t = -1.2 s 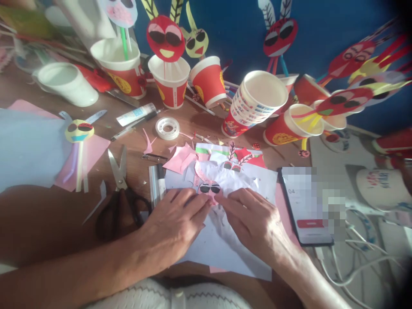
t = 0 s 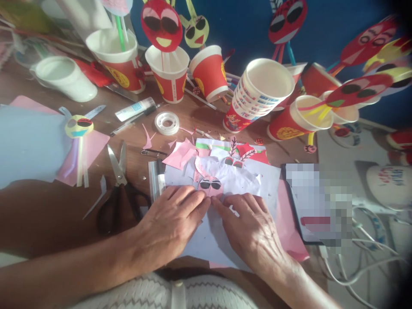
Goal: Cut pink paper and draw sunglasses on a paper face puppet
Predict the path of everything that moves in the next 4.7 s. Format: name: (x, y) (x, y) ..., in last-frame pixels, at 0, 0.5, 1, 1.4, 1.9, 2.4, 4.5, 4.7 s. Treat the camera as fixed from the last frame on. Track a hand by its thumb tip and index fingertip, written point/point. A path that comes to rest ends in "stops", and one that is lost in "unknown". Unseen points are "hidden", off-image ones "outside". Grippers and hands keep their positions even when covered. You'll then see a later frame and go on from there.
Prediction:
left hand: (198, 215)/(210, 201) (197, 217)/(208, 201) (196, 216)/(208, 202) (194, 213)/(207, 204) (187, 223)/(193, 225) (140, 261)/(160, 268) (132, 155)/(143, 158) (175, 161)/(175, 147)
right hand: (230, 209)/(213, 199) (231, 207)/(214, 200) (235, 210)/(215, 202) (232, 207)/(215, 204) (218, 207)/(209, 199) unknown

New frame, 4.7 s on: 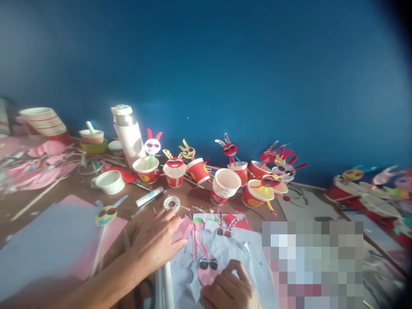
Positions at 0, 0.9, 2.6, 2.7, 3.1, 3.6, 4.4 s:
pink paper scrap: (183, 228) (148, 232) (155, 230) (155, 230) (162, 227) (134, 209) (142, 281)
bunch of white paper strips: (160, 283) (160, 283) (160, 283) (160, 283) (160, 283) (145, 217) (177, 225)
left hand: (181, 237)/(180, 224) (148, 230)/(153, 235) (140, 239)/(146, 230) (141, 243)/(148, 239) (154, 239)/(165, 228) (133, 214)/(141, 215) (131, 264)/(141, 278)
right hand: (208, 283)/(208, 296) (211, 279)/(206, 286) (158, 296)/(167, 265) (160, 304)/(166, 279) unknown

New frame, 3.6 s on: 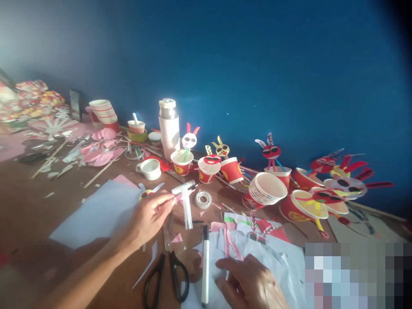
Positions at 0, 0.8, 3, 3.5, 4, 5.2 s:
pink paper scrap: (175, 198) (183, 270) hidden (173, 216) (165, 197) (218, 238)
bunch of white paper strips: (187, 209) (210, 222) (211, 234) (211, 234) (204, 246) (222, 236)
left hand: (175, 203)/(180, 205) (176, 249)/(181, 264) unknown
right hand: (220, 273)/(216, 266) (209, 233)/(200, 231) (209, 277)/(216, 299) (241, 256)/(234, 263) (216, 232)/(204, 237) (226, 230)/(228, 237)

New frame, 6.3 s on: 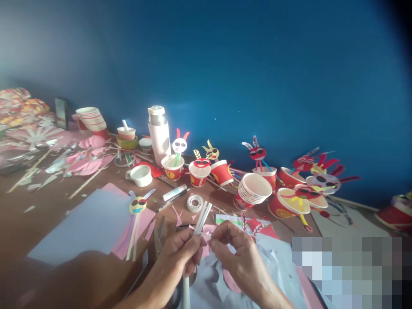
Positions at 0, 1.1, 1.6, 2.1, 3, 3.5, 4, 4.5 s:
bunch of white paper strips: (199, 229) (204, 236) (200, 230) (212, 239) outside outside (231, 302) (235, 276)
left hand: (203, 233)/(204, 248) (209, 243)/(205, 255) (204, 239)/(196, 254) (204, 248)/(205, 267) (209, 306)/outside outside unknown

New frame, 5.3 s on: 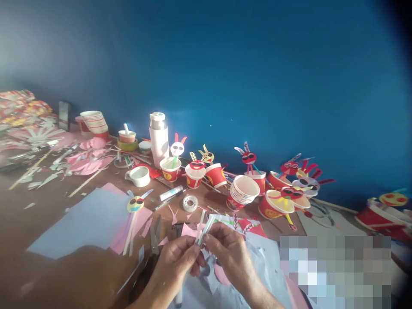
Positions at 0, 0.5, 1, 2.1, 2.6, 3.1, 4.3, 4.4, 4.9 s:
bunch of white paper strips: (203, 232) (196, 229) (196, 232) hidden (185, 229) (184, 229) (182, 239) (184, 238) (186, 237)
left hand: (203, 243)/(202, 256) (197, 240)/(196, 258) (197, 243)/(194, 260) unknown

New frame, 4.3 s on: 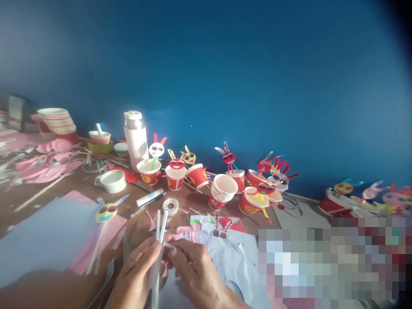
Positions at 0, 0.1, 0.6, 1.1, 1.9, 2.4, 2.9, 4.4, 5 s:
bunch of white paper strips: (158, 245) (160, 244) (163, 242) (165, 239) (170, 240) (180, 239) (176, 243) (142, 232) (158, 243)
left hand: (166, 244)/(169, 235) (165, 243)/(169, 233) (163, 246)/(162, 240) (168, 242)/(173, 237) (171, 213)/(170, 212) (166, 237)/(173, 236) (168, 242)/(173, 250) (136, 227)/(139, 234) (155, 240)/(156, 253)
right hand: (172, 250)/(162, 268) (171, 250)/(162, 263) (168, 253)/(165, 253) (165, 255)/(160, 259) (169, 250)/(164, 261) (177, 239)/(173, 259) (171, 251)/(168, 268) (203, 189)/(202, 187) (180, 277)/(177, 274)

